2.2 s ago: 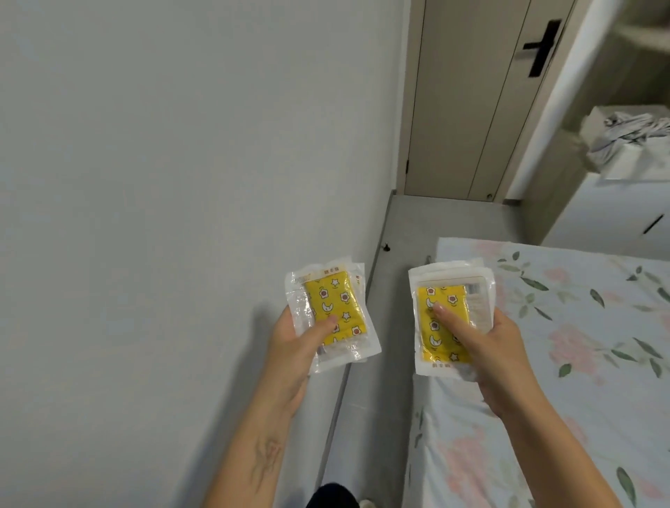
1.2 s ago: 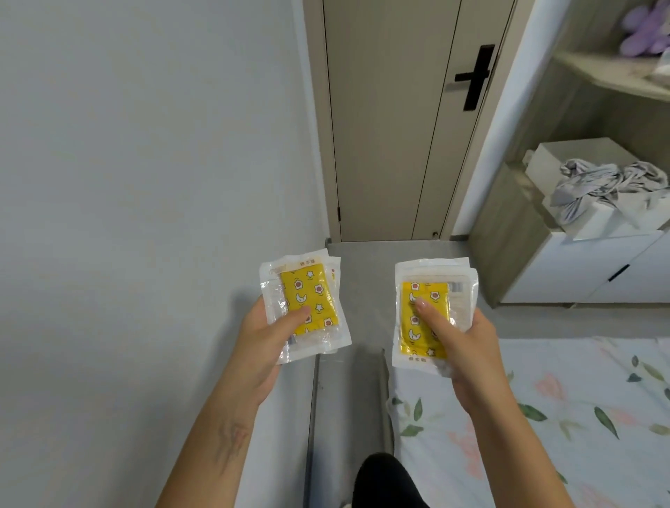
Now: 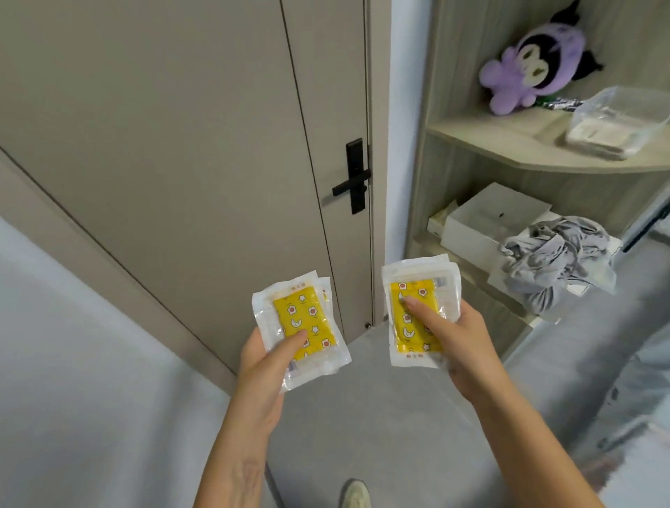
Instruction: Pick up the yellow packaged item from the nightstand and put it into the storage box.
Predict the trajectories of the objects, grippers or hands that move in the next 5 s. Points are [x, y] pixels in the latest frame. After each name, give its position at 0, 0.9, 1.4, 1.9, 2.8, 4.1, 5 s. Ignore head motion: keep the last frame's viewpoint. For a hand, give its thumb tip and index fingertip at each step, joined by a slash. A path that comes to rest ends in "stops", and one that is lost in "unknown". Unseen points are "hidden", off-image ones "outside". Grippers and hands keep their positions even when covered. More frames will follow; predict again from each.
stack of yellow patterned packets: [303, 328] [539, 159] [623, 99] [644, 58] [610, 112] [610, 122] [608, 129]
stack of yellow patterned packets: [420, 313] [604, 164] [630, 102] [647, 60] [610, 112] [610, 122] [608, 128]
left hand: [307, 329]/[305, 305] [534, 171]/[538, 159] [609, 91]/[614, 104] [651, 53]/[642, 71] [607, 101]/[608, 107] [598, 110]/[615, 107] [605, 109]/[599, 123]
right hand: [404, 295]/[408, 289] [605, 158]/[594, 164] [645, 98]/[639, 99] [647, 62]/[656, 55] [605, 127]/[612, 112] [601, 117]/[610, 126] [629, 106]/[631, 116]

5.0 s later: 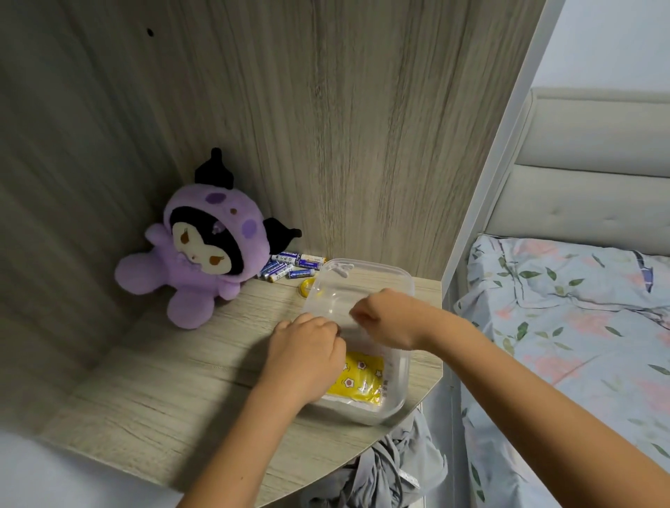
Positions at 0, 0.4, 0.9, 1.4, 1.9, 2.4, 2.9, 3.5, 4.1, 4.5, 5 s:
left hand: [336, 328]/[339, 330] [366, 301]/[377, 286] outside unknown
right hand: [362, 313]/[371, 330] [471, 302]/[463, 300] outside unknown

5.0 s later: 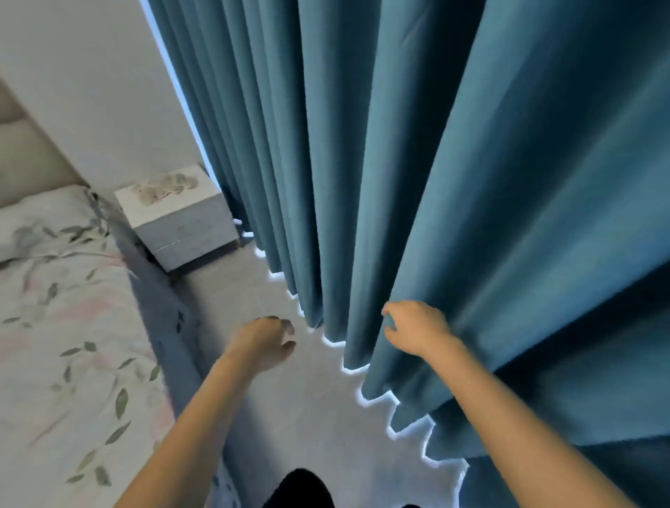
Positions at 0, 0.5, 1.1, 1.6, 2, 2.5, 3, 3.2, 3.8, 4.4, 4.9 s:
yellow patterned packet: hidden hidden [195, 178] [195, 178] [195, 178] [193, 175] [183, 168] [169, 171] [162, 177] [156, 173] [154, 177]
yellow patterned packet: hidden hidden hidden hidden [197, 188] [197, 188] [197, 188] [197, 188] [203, 189] [166, 188] [164, 193]
yellow patterned packets: hidden hidden hidden hidden hidden hidden hidden hidden hidden [171, 155] [189, 173]
left hand: [291, 337]/[292, 325] [182, 243]/[184, 244] [140, 181]/[143, 185] [113, 147]/[115, 150] [131, 161]/[136, 165] [156, 171]/[161, 173] [168, 159]/[168, 166] [165, 164]/[167, 166] [158, 174]/[160, 169] [153, 167]/[158, 169] [151, 171]/[151, 173]
right hand: [387, 318]/[382, 308] [257, 211]/[253, 210] [193, 160]/[192, 163] [163, 133]/[163, 135] [172, 150]/[174, 150] [182, 178]/[193, 174] [179, 165]/[176, 164] [171, 153]/[172, 162] [184, 179]/[196, 176] [153, 164]/[154, 168] [188, 179]/[199, 171]

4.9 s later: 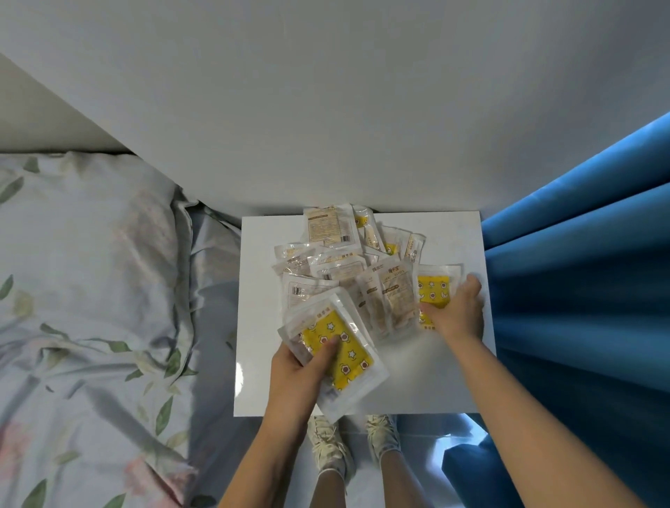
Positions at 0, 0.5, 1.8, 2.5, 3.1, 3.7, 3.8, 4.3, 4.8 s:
yellow patterned packet: [331, 346] [317, 345] [316, 362] outside hidden hidden hidden hidden hidden
yellow patterned packet: [336, 351] [323, 351] [322, 366] [257, 454] hidden hidden hidden hidden hidden
yellow patterned packets: [435, 296] [432, 305] [441, 337] outside hidden hidden hidden hidden hidden
left hand: [335, 336]/[331, 328] [318, 337]/[317, 328] [319, 358]/[317, 348] outside unknown
right hand: [418, 302]/[461, 278] [416, 296]/[428, 288] [429, 326]/[451, 314] outside/[388, 380] unknown

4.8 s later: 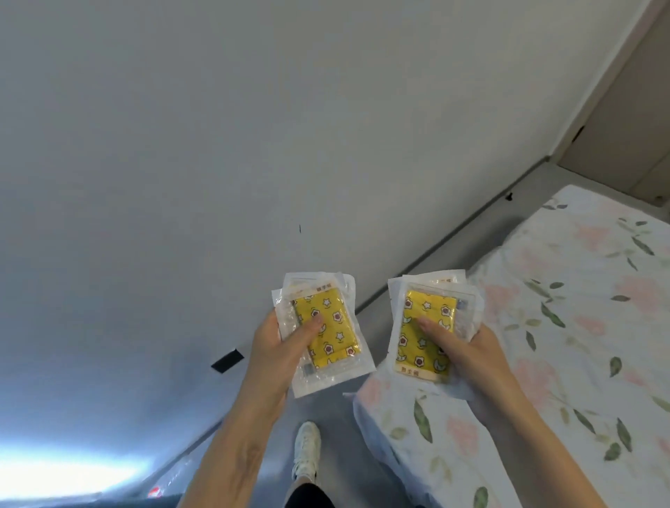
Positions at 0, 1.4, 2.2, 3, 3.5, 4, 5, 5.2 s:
yellow patterned packet: [325, 320] [502, 82] [580, 18] [660, 2] outside outside outside outside
yellow patterned packet: [326, 331] [501, 86] [578, 20] [658, 4] outside outside outside outside
yellow patterned packets: [429, 334] [559, 85] [629, 23] outside outside outside outside outside
left hand: [319, 312]/[316, 299] [500, 85]/[500, 81] [578, 20]/[579, 16] [658, 4]/[658, 2] outside outside outside outside
right hand: [416, 316]/[413, 307] [556, 91]/[558, 90] [627, 29]/[629, 28] outside outside outside outside outside

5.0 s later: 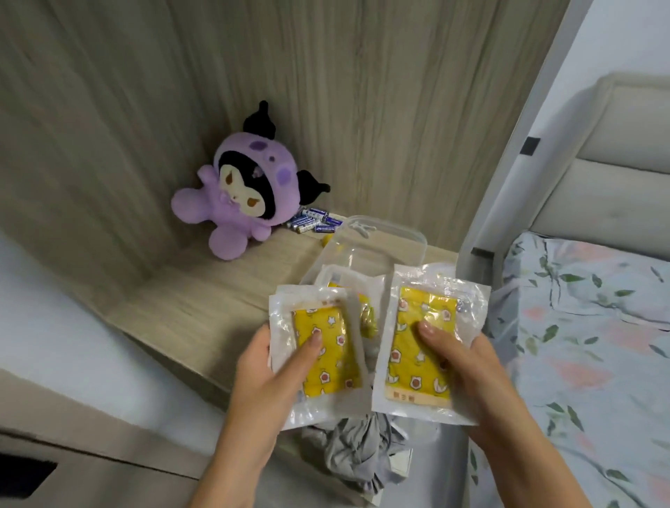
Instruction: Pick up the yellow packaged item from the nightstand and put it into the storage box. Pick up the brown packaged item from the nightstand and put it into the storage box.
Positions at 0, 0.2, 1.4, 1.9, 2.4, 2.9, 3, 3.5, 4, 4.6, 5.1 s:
yellow patterned packet: [321, 346] [330, 294] [359, 262] [364, 255] [378, 271] [373, 275] [372, 275] [373, 275] [373, 275] hidden hidden
yellow patterned packet: [326, 352] [333, 296] [359, 264] [364, 257] [378, 271] [373, 275] [372, 275] [373, 275] [373, 275] hidden hidden
yellow patterned packets: [424, 344] [386, 314] [358, 269] [362, 260] [378, 272] [373, 275] [371, 275] [372, 276] [372, 276] hidden hidden
left hand: [323, 337]/[318, 317] [348, 299]/[346, 283] [344, 256]/[353, 242] [333, 250]/[341, 241] [341, 305]/[351, 310] [335, 311]/[350, 297] [336, 312]/[348, 299] [333, 313]/[345, 304] [475, 345]/[483, 339] unknown
right hand: [415, 344]/[395, 317] [375, 305]/[366, 292] [353, 278]/[348, 244] [352, 273]/[359, 247] [367, 276]/[373, 262] [363, 278]/[367, 269] [352, 256]/[363, 260] [361, 253]/[363, 230] [648, 410]/[653, 390] unknown

